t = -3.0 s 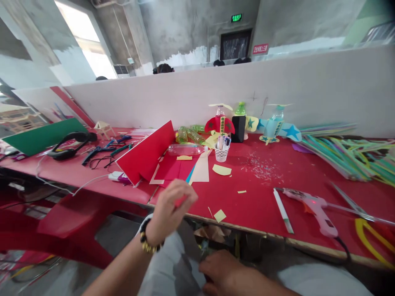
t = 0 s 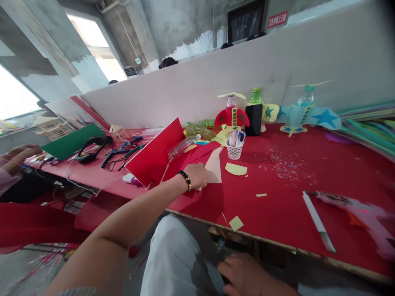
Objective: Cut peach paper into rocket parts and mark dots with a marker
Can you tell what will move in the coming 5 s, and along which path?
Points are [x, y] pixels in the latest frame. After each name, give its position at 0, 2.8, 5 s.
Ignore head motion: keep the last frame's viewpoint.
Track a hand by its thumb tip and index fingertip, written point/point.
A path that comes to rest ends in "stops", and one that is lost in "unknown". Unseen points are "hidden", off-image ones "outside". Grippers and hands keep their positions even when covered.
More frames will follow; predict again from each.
stack of red, peach and yellow paper: [201, 163] [186, 155] [192, 165]
left hand: [205, 183]/[204, 177] [178, 154]/[174, 159] [206, 181]/[217, 172]
right hand: [229, 295]/[225, 281] [199, 182]/[197, 175] unknown

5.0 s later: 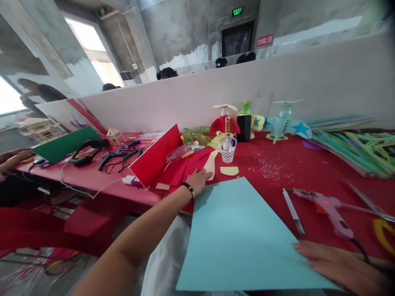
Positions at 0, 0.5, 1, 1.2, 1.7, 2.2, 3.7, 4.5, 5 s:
light blue paper sheet: hidden hidden [258, 248] [252, 241] [249, 238] [245, 241] [267, 233] [261, 198] [238, 203]
pink glue gun: [326, 205] [326, 205] [326, 205] [326, 205] [326, 205] [324, 202] [331, 187] stops
left hand: [203, 181]/[212, 174] [212, 189]/[214, 178] [208, 185]/[207, 175] [210, 189]/[211, 178] [200, 218]/[221, 205] [208, 225]/[225, 221] [234, 223]/[243, 218] [228, 180]/[240, 170] [250, 231]/[250, 227]

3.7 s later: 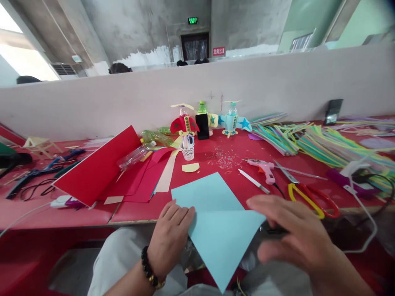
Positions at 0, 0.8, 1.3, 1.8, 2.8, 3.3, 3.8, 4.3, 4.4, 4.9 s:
light blue paper sheet: [216, 219] [195, 187] [194, 198] [200, 190] [204, 189] stops
left hand: [186, 218]/[196, 211] [165, 176]/[177, 164] [205, 222]/[205, 218] [162, 215]/[169, 211] [169, 198]/[166, 199] [169, 197]/[166, 198] [169, 198]/[166, 197] [169, 198]/[167, 196] [169, 199]/[167, 198] [168, 199]/[168, 199]
right hand: [259, 251]/[252, 206] [217, 230]/[229, 202] [234, 209]/[224, 209] [244, 198]/[239, 198] [239, 191]/[242, 193] [240, 192]/[243, 192] [239, 192]/[242, 189] stops

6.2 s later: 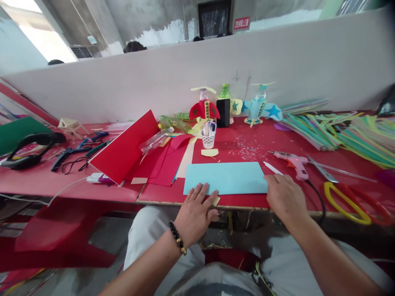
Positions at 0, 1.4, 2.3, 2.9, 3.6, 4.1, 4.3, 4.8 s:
light blue paper sheet: [225, 178] [224, 178] [225, 178] [225, 179] [224, 177] [224, 180] [231, 191] [232, 201]
left hand: [215, 210]/[218, 192] [216, 212]/[218, 193] [209, 207]/[210, 194] [187, 206]/[188, 193] [187, 207]/[187, 194] [186, 211]/[188, 200] [184, 208]/[188, 202] [213, 252]/[219, 259]
right hand: [271, 183]/[265, 178] [247, 213]/[258, 186] [232, 221]/[233, 193] [239, 212]/[248, 193] [250, 211]/[257, 190] [218, 214]/[212, 202] [222, 223]/[218, 226] [245, 215]/[233, 220]

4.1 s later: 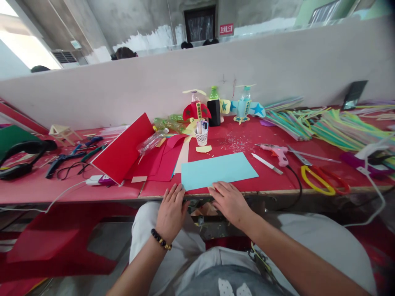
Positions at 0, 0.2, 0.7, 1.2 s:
light blue paper sheet: [218, 171] [224, 180] [226, 187] [219, 201]
left hand: [186, 201]/[187, 192] [184, 199]/[187, 194] [212, 230]/[217, 235] [206, 234]/[213, 230]
right hand: [214, 200]/[209, 191] [219, 208]/[216, 211] [237, 198]/[228, 205] [232, 205]/[231, 204]

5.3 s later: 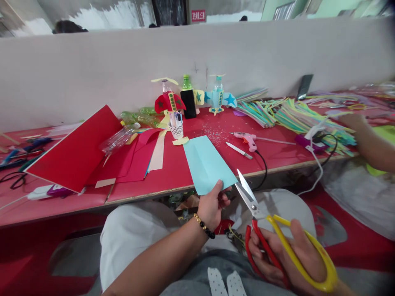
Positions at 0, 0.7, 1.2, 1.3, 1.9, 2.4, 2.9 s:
scissors with red and yellow handles: [259, 215] [246, 210] [246, 211] [245, 210] [244, 210] [240, 203] [239, 203]
right hand: [293, 219]/[262, 248] [276, 212]/[246, 237] [276, 214]/[248, 240] [274, 214]/[248, 240] [266, 213]/[246, 239] [259, 204]/[240, 228] [254, 206]/[241, 229]

